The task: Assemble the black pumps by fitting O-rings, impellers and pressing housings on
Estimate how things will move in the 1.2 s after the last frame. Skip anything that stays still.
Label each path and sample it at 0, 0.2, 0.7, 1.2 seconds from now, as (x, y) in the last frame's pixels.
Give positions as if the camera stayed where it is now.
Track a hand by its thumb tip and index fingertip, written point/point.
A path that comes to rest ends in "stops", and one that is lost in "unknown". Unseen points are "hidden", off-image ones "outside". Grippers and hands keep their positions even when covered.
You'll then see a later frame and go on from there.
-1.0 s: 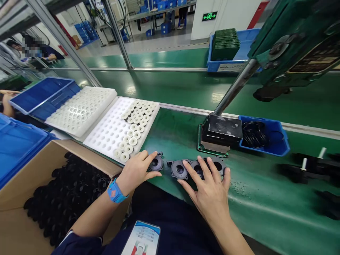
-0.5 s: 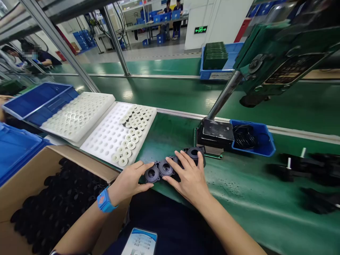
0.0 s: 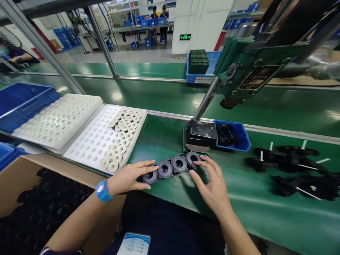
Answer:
black pump housing: (150, 174) (154, 171) (160, 167) (212, 187)
black pump housing: (165, 169) (170, 169) (176, 169) (231, 182)
black pump housing: (179, 164) (186, 167) (193, 170) (253, 179)
black pump housing: (193, 159) (201, 161) (209, 168) (274, 173)
left hand: (149, 185)/(159, 167) (153, 182)/(164, 165) (158, 175)/(170, 163) (227, 197)/(237, 168)
right hand: (192, 172)/(196, 164) (203, 168)/(206, 164) (213, 169)/(213, 170) (266, 196)/(268, 187)

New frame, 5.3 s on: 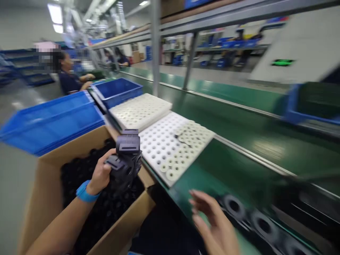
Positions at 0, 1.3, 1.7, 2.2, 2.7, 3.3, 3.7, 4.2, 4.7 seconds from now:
black pump housing: (121, 170) (233, 183) (254, 180) (233, 172) (219, 166) (225, 170) (217, 210) (209, 219) (218, 228)
black pump housing: hidden hidden hidden (249, 177) (239, 174) (245, 178) outside outside outside
black pump housing: (129, 145) (238, 169) (264, 173) (245, 159) stops
left hand: (108, 164)/(123, 152) (266, 176)/(246, 147) (307, 188)/(286, 159) (261, 194)/(266, 167) (211, 169)/(225, 163) (216, 170)/(230, 166) (223, 221)/(216, 190) (212, 231)/(208, 205) (216, 247)/(221, 216)
right hand: (195, 214)/(192, 192) outside outside outside (240, 178)/(243, 166) (245, 180)/(250, 165) unknown

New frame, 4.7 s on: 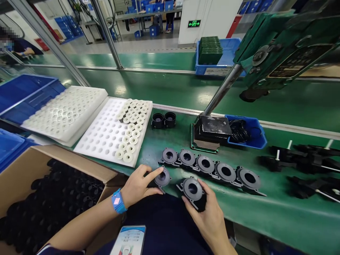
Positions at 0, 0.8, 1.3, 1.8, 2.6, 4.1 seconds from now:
black pump housing: (162, 177) (168, 174) stops
black pump housing: (193, 191) (186, 181) stops
black pump housing: (158, 120) (157, 122) (158, 123) (161, 124) (161, 133) (217, 201)
black pump housing: (170, 119) (170, 119) (173, 121) (176, 123) (232, 172) (266, 224)
left hand: (161, 191)/(161, 168) (156, 131)/(160, 114) (155, 130)/(160, 115) (165, 133)/(164, 120) (161, 142)/(164, 127) (238, 238)/(228, 194)
right hand: (188, 195)/(199, 179) (182, 138)/(179, 128) (169, 122)/(170, 114) (169, 116)/(174, 113) (225, 178)/(231, 152) (266, 237)/(279, 224)

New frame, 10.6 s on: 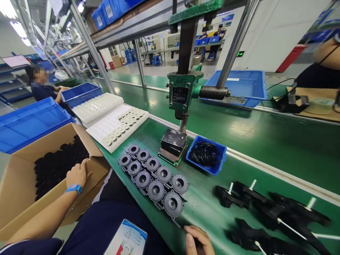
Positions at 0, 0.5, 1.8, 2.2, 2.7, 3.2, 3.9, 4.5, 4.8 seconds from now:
black rubber O-ring: hidden hidden (217, 150) (209, 151) (176, 176) (179, 180) (180, 182) (179, 180) (182, 175)
left hand: (94, 167)/(87, 160) (105, 158)/(101, 148) (122, 160)/(124, 154) (124, 158)/(125, 152) (160, 190)/(174, 174) (161, 192)/(176, 179) (160, 190)/(174, 188) (170, 183)/(179, 179) (179, 176)/(182, 176)

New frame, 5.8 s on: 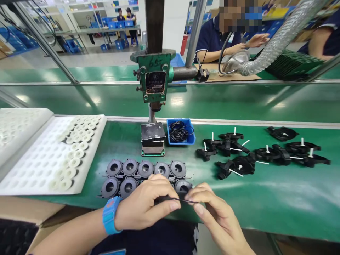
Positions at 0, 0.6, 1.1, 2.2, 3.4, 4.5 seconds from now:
black rubber O-ring: (184, 201) (185, 190) (185, 190) (184, 186) (168, 219) (178, 162)
left hand: (179, 204)/(176, 207) (181, 203)/(183, 191) (181, 207)/(183, 198) (177, 207)/(185, 198) (160, 186)/(160, 171) (171, 165)/(176, 165)
right hand: (196, 204)/(191, 205) (190, 202)/(190, 191) (195, 204)/(190, 203) (193, 193)/(190, 179) outside/(177, 251) (189, 163)/(185, 161)

